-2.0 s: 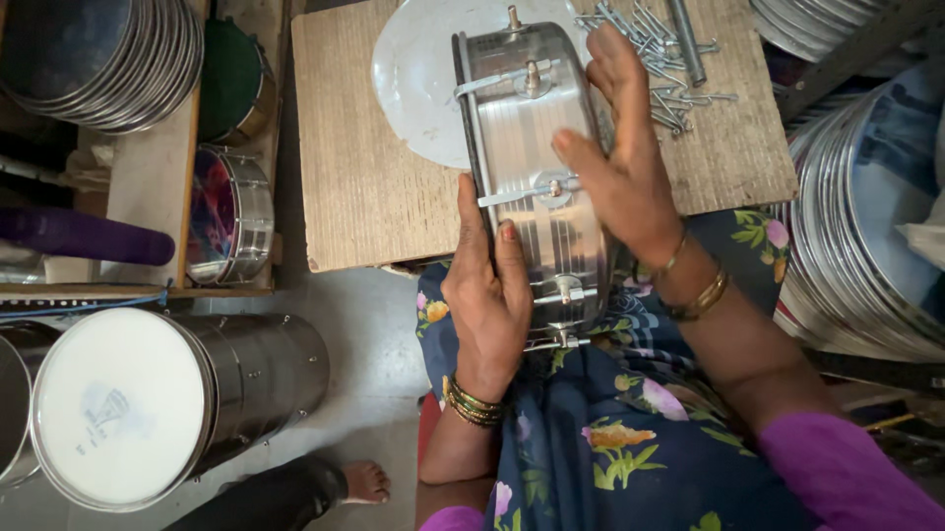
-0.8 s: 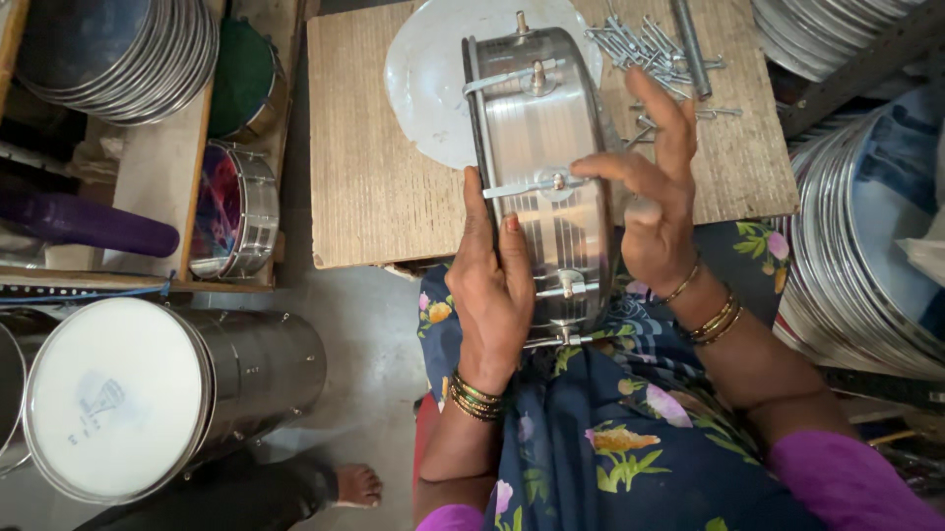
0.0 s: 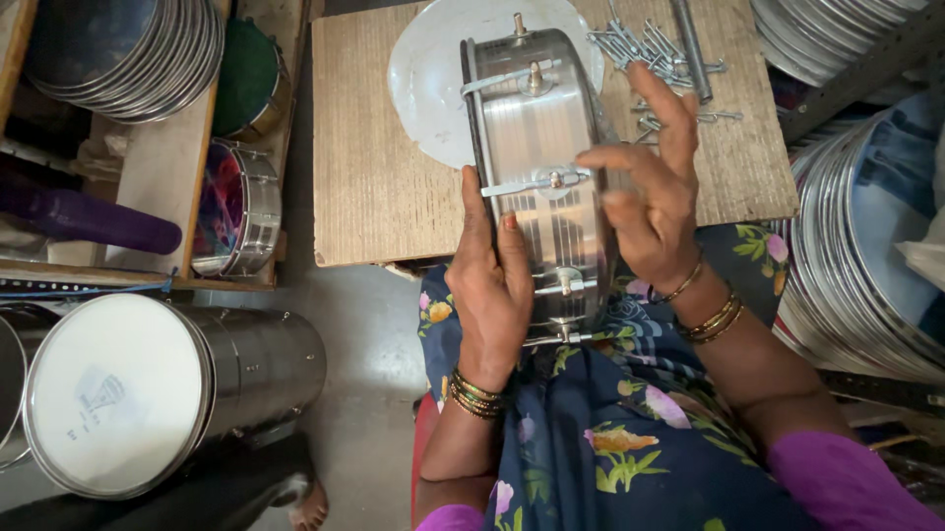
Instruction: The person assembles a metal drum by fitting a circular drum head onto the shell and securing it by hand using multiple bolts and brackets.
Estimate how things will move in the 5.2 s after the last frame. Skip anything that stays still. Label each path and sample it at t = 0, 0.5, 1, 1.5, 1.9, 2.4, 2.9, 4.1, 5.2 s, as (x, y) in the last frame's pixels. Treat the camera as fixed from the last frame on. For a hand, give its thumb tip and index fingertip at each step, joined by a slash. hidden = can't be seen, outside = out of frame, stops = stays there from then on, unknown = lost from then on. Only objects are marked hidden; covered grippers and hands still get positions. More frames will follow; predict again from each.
left hand: (506, 222)/(465, 172) (510, 223)/(473, 174) (508, 214)/(468, 165) (506, 207)/(469, 159) (511, 211)/(473, 160) (505, 221)/(464, 170) (511, 222)/(469, 171) (510, 220)/(468, 167) (498, 197)/(457, 147)
right hand: (615, 195)/(587, 166) (577, 190)/(580, 174) (569, 172)/(572, 164) (570, 170)/(573, 152) (572, 173)/(575, 156) (575, 195)/(583, 165) (571, 195)/(584, 177) (569, 185)/(575, 171) (567, 147)/(562, 145)

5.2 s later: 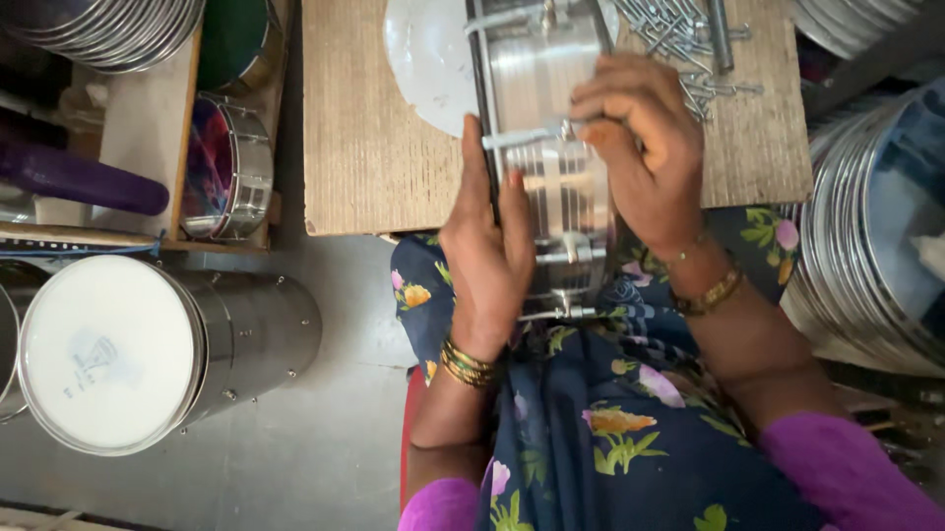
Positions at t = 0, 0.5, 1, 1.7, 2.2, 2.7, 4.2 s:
steel drum shell with rim: (546, 148) (545, 171) (565, 183) (468, 217) (485, 219) (551, 155) (555, 101)
left hand: (508, 173)/(465, 116) (511, 146)/(446, 82) (541, 140)/(539, 69) (377, 235)/(375, 205) (384, 258)/(386, 231) (469, 286)/(459, 216) (486, 147)/(453, 106)
right hand: (586, 119)/(581, 116) (576, 199)/(576, 196) (556, 273)/(568, 249) (580, 177)/(563, 177) (586, 176)/(556, 176) (618, 104)/(591, 98) (696, 104)/(695, 91)

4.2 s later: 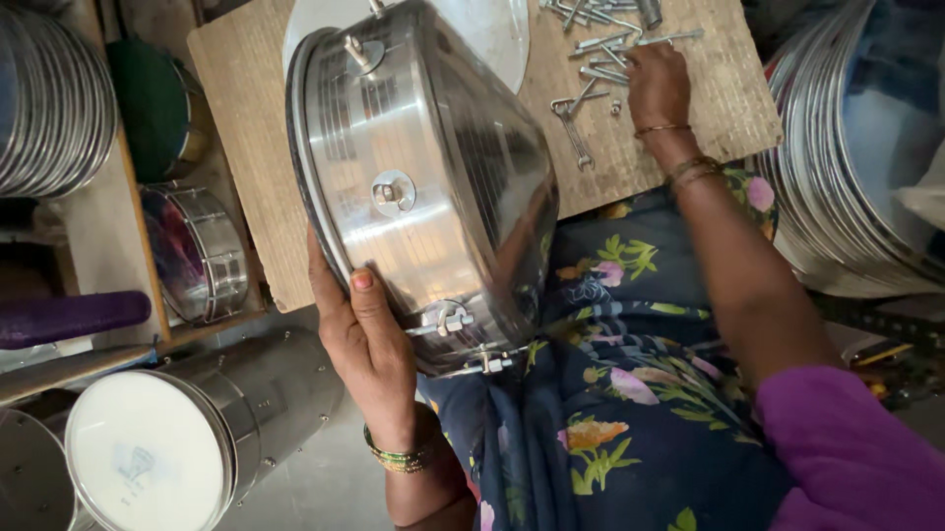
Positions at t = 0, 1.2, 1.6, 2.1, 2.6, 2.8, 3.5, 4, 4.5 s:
steel drum shell with rim: (425, 184) (429, 226) (418, 233) (432, 247) (448, 255) (452, 255) (440, 230) (438, 218) (443, 206)
metal hook bolt: (623, 59) (499, 222) (477, 175) (336, 180) (338, 190) (344, 190) (397, 188) (378, 174) (392, 165)
left hand: (357, 270)/(320, 224) (382, 265)/(329, 214) (379, 267)/(324, 215) (388, 269)/(334, 218) (399, 265)/(338, 211) (408, 262)/(342, 208) (398, 256)/(321, 207) (382, 233)/(292, 180) (386, 231)/(305, 174)
right hand: (632, 67)/(628, 53) (521, 240)/(534, 234) (496, 189)/(447, 132) (327, 181)/(232, 146) (360, 204)/(270, 183) (381, 201)/(314, 180) unknown

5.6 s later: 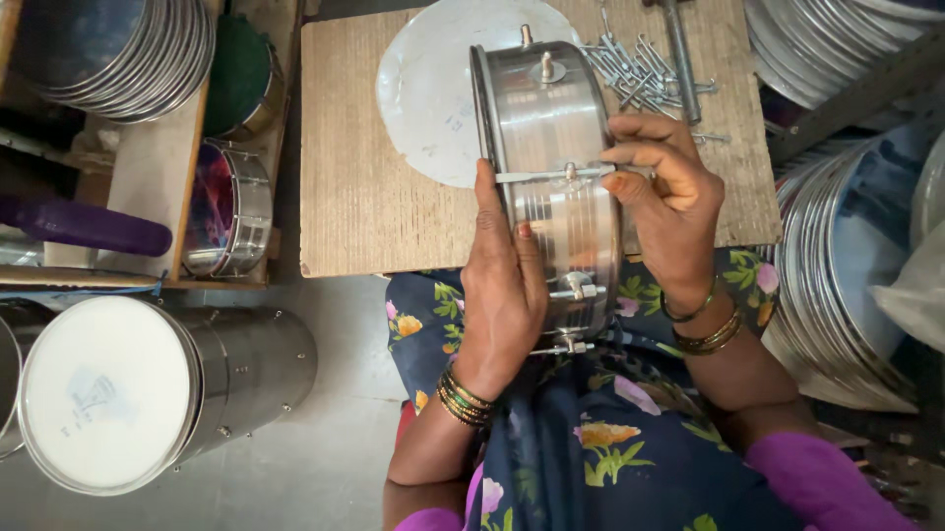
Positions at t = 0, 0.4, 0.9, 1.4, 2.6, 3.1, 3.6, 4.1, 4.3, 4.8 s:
steel drum shell with rim: (551, 192) (552, 194) (543, 202) (535, 212) (540, 213) stops
metal hook bolt: (549, 176) (550, 181) (540, 195) (534, 222) (544, 244) (547, 242) (555, 247) stops
small metal nut: (607, 170) (603, 175) (596, 190) (587, 218) (587, 236) (591, 233) (599, 240) (591, 238) (591, 242) (595, 247)
left hand: (520, 226)/(475, 160) (522, 232)/(479, 171) (511, 246)/(469, 186) (507, 267)/(461, 210) (521, 289)/(481, 236) (520, 287)/(482, 235) (527, 292)/(492, 240) stops
right hand: (600, 178)/(607, 155) (605, 171)/(607, 163) (590, 197)/(592, 174) (581, 227)/(594, 202) (592, 231)/(593, 211) (609, 218)/(661, 114) (604, 244)/(666, 135) (589, 234)/(656, 136) (577, 181)/(640, 92) (586, 187)/(642, 94)

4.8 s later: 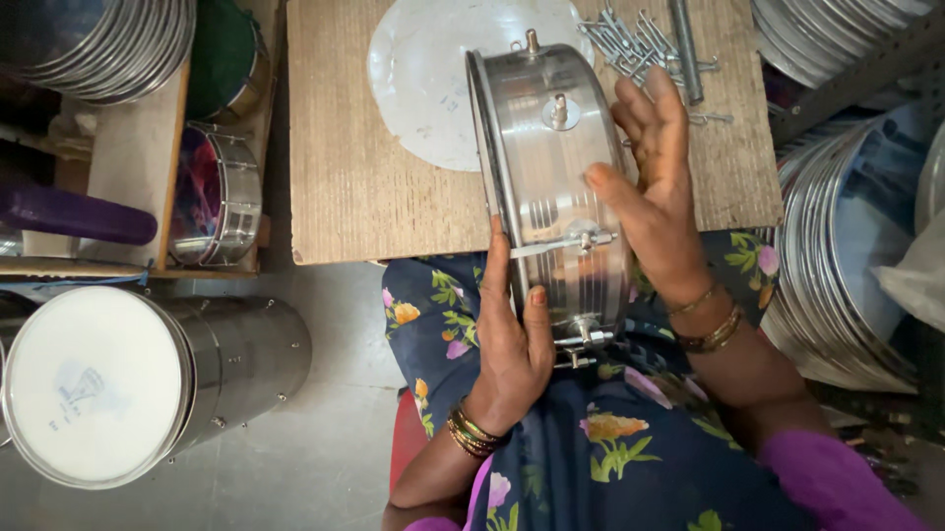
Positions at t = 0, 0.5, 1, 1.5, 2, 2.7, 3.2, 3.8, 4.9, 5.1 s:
metal hook bolt: (560, 245) (561, 247) (556, 246) (553, 244) (546, 245) (550, 243) (542, 239) (537, 232) (545, 254) (542, 260)
small metal nut: (602, 239) (600, 239) (600, 238) (594, 236) (588, 240) (594, 239) (582, 232) (577, 228) (573, 251) (573, 260)
left hand: (532, 289)/(494, 234) (531, 291)/(494, 236) (532, 287)/(494, 232) (526, 285)/(486, 231) (524, 283)/(484, 232) (528, 284)/(487, 229) (519, 280)/(479, 225) (514, 276)/(475, 223) (506, 147)/(453, 69) (498, 166)/(452, 98)
right hand: (594, 175)/(655, 71) (600, 185)/(634, 113) (604, 255)/(609, 228) (595, 250)/(598, 224) (584, 238)/(591, 224) (588, 245)/(595, 226) (574, 251)/(584, 221) (575, 226)/(581, 215) (565, 255)/(575, 239) (558, 273)/(571, 242)

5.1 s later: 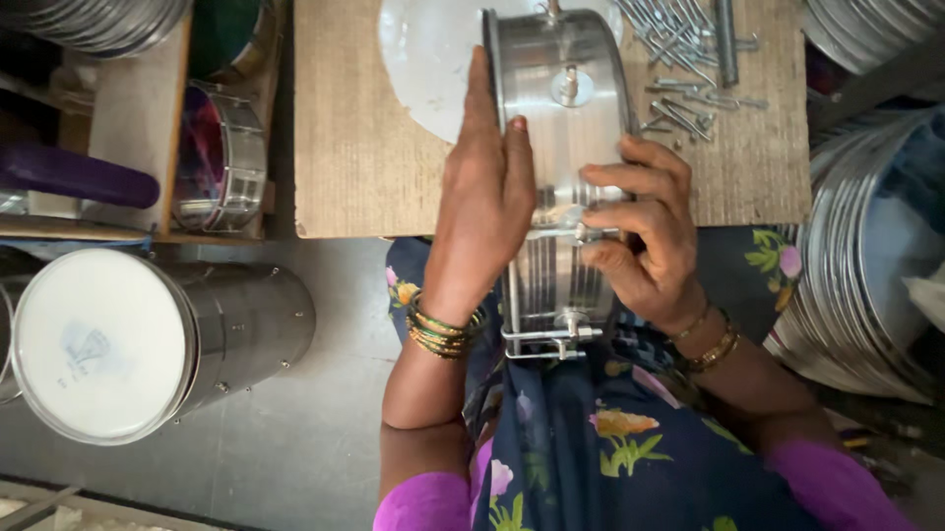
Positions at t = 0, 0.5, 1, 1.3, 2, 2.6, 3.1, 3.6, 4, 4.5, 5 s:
steel drum shell with rim: (558, 177) (528, 195) (516, 198) (519, 176) (561, 187) (545, 210) (565, 187) (559, 134) (560, 127) (564, 132) (568, 148)
metal hook bolt: (558, 232) (539, 247) (523, 235) (526, 213) (545, 256) (520, 318) (547, 346) (569, 307) (564, 303) (558, 289) (558, 287)
small metal nut: (591, 233) hidden hidden hidden (568, 254) (540, 318) (565, 348) (585, 307) (578, 304) (578, 289) (579, 287)
left hand: (518, 129)/(472, 52) (498, 142)/(444, 93) (478, 139)/(444, 96) (479, 115)/(443, 75) (498, 163)/(471, 102) (466, 245)/(438, 185) (515, 281)/(479, 216) (501, 219)/(457, 159) (497, 213)/(457, 160) (499, 188)/(464, 131) (507, 183)/(472, 116)
right hand: (573, 246)/(590, 214) (562, 246)/(568, 236) (540, 233)/(550, 229) (552, 206)/(554, 208) (663, 168)/(649, 117) (611, 179)/(588, 178) (619, 125)/(591, 118) (626, 155)/(616, 151) (733, 98)/(734, 90) (687, 99)/(686, 95) (682, 104)/(682, 102)

